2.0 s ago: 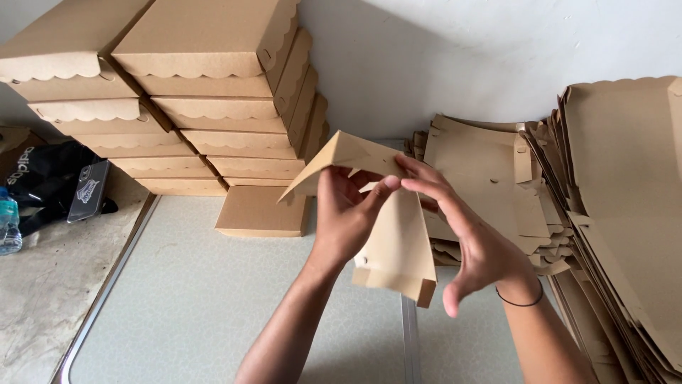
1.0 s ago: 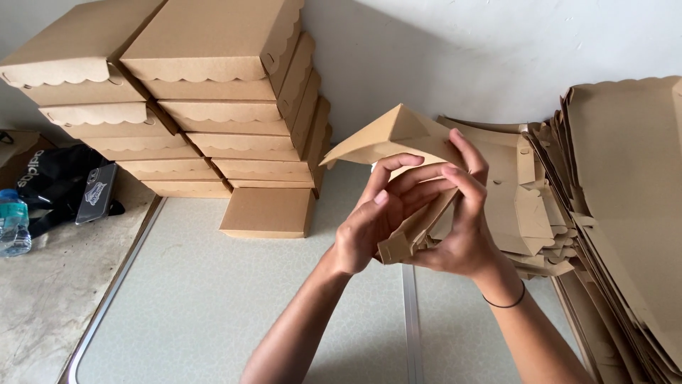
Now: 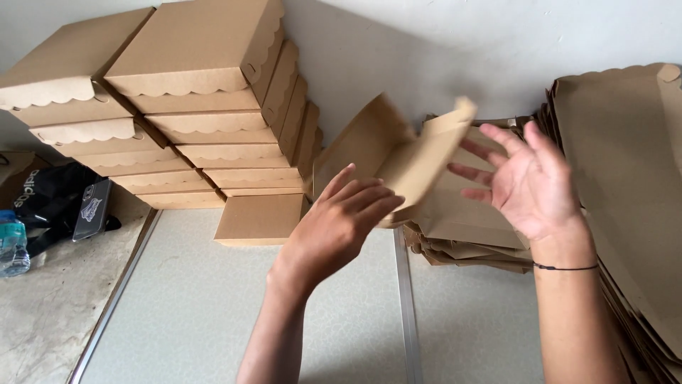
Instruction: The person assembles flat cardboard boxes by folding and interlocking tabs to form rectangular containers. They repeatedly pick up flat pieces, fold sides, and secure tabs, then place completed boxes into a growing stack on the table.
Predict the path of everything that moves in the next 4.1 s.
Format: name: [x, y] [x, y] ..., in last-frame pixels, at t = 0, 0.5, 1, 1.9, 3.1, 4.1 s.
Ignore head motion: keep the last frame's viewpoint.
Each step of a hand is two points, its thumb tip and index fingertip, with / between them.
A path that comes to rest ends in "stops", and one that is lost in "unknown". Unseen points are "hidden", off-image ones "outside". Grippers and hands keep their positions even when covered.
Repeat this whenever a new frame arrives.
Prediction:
small brown folding cardboard box: [392, 165] [385, 175] [394, 166] [399, 203] [356, 172] [357, 180]
left hand: [372, 210]/[399, 201] [339, 227]/[367, 201] [365, 194]/[368, 195] [381, 212]/[392, 211] [382, 187]/[384, 190] [388, 193]/[384, 198]
right hand: [526, 126]/[475, 125] [413, 233]/[396, 202] [405, 216]/[404, 192] [421, 199]/[428, 190] [393, 207]/[401, 216] [407, 202]/[425, 213]

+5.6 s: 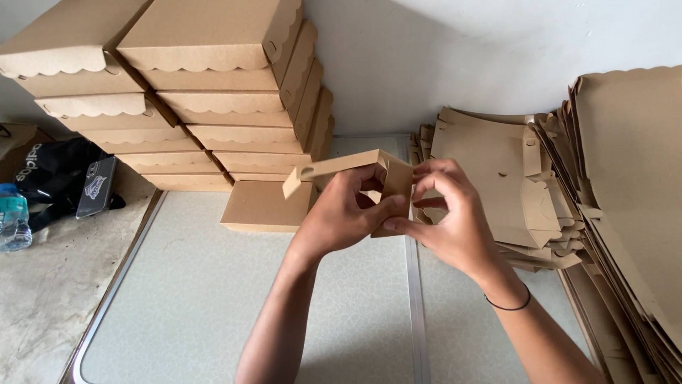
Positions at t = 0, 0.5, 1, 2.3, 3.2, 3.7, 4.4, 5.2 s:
small brown folding cardboard box: [368, 187] [384, 210] [387, 209] [364, 207] [378, 225] [388, 225] [398, 207] [389, 212]
left hand: [400, 200]/[393, 196] [387, 222]/[402, 199] [374, 210]/[386, 210] [383, 204]/[392, 209] [414, 206]/[411, 194] [394, 170]/[396, 172] [415, 184]/[415, 181] [418, 188]/[411, 182]
right hand: [391, 225]/[418, 201] [402, 221]/[410, 195] [400, 213]/[419, 192] [383, 233]/[410, 210] [415, 184]/[403, 183] [419, 182]/[415, 176] [424, 179]/[429, 181] [424, 179]/[420, 180]

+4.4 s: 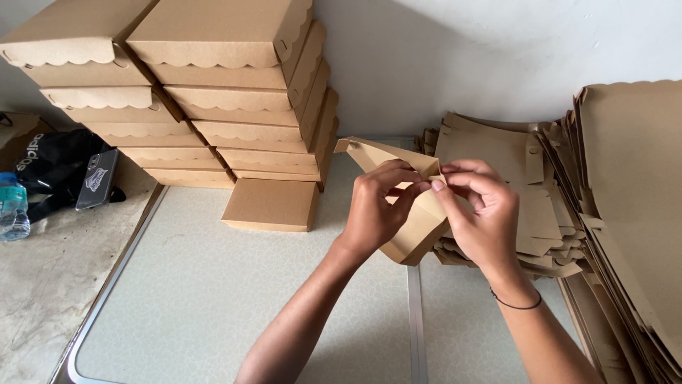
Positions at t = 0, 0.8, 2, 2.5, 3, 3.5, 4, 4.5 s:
small brown folding cardboard box: [407, 208] [398, 213] [358, 212] [373, 217] [397, 231] [431, 221] [417, 232] [422, 225]
left hand: [425, 186]/[426, 183] [427, 190]/[420, 184] [426, 193]/[431, 194] [423, 187]/[427, 189] [445, 230]/[448, 197] [401, 186]/[407, 182] [406, 180]/[414, 177] [416, 182]/[420, 180]
right hand: [434, 182]/[439, 184] [435, 182]/[431, 183] [424, 196]/[444, 172] [431, 189]/[423, 170] [464, 183]/[456, 160] [530, 159]/[517, 141] [446, 189]/[424, 204] [432, 183]/[425, 187]

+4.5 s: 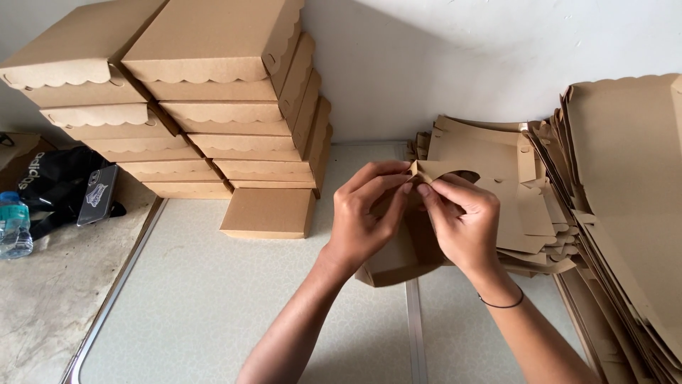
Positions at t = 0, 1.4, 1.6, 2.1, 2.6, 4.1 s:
small brown folding cardboard box: [413, 224] [413, 220] [412, 221] [405, 223] [403, 227] [390, 237]
left hand: [405, 183]/[409, 180] [414, 183]/[415, 182] [409, 180]/[416, 179] [411, 183]/[416, 178] [423, 192]/[416, 177] [331, 203]/[343, 187]
right hand: [422, 183]/[415, 188] [414, 197]/[414, 203] [423, 193]/[419, 200] [430, 190]/[425, 200] [420, 190]/[420, 201] [454, 231]/[454, 213]

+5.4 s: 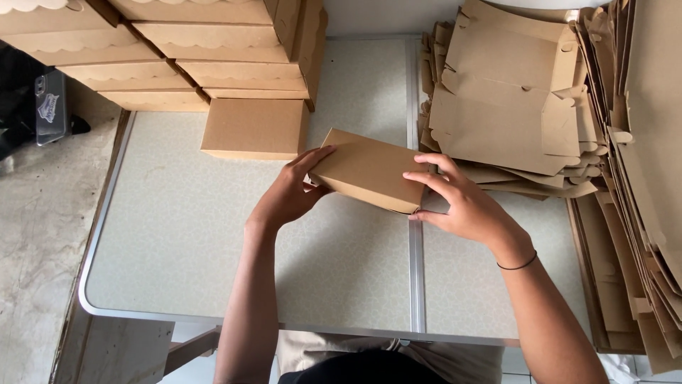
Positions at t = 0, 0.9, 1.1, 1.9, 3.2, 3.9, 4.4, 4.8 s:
small brown folding cardboard box: [370, 171] [374, 161] [384, 163] [386, 170] [389, 167] [386, 167] [378, 178] [365, 185]
left hand: [332, 190]/[335, 148] [345, 184]/[317, 133] [386, 199]/[380, 176] [395, 207]/[402, 204] [399, 199]/[409, 201] [383, 202]/[391, 190] [391, 223]/[386, 171] [375, 247]/[348, 180]
right hand: [413, 218]/[404, 176] [388, 209]/[394, 170] [385, 206]/[407, 169] [404, 211]/[427, 174] [422, 206]/[436, 170] [414, 204]/[429, 169] [403, 213]/[418, 181] [366, 236]/[396, 184]

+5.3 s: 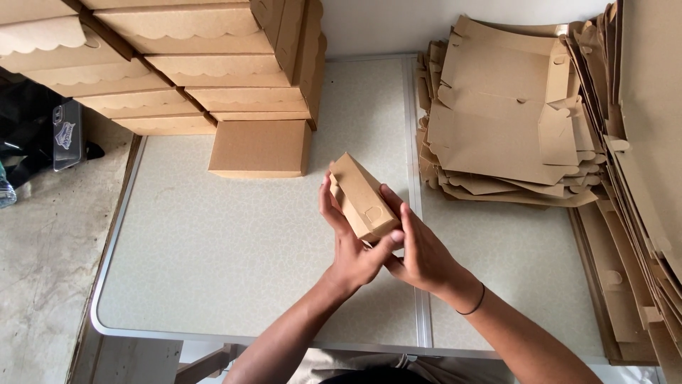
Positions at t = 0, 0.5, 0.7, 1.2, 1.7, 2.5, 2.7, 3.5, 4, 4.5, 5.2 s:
small brown folding cardboard box: [363, 198] [356, 180] [362, 178] [263, 146] [245, 146] stops
flat die-cut cardboard box blank: [507, 103] [507, 103] [507, 103] [507, 103] [507, 103] [507, 103] [507, 103] [508, 108] [505, 106] [430, 192] [416, 207]
left hand: [404, 233]/[326, 177] [356, 204]/[316, 174] [355, 194]/[331, 168] [241, 170]/[226, 162] [228, 158]/[200, 171] [281, 170]/[212, 166] [330, 184]/[299, 168] [363, 203]/[371, 189] [359, 199]/[368, 184] [314, 195]/[320, 151] [349, 189]/[333, 158]
right hand: [376, 236]/[399, 202] [387, 216]/[392, 192] [390, 214]/[384, 201] [385, 228]/[399, 187] [380, 244]/[373, 209] [433, 188]/[436, 166] [479, 189]/[485, 161] [488, 180]/[483, 167] [532, 164]/[526, 165] [548, 157]/[534, 158] [492, 187]/[501, 159]

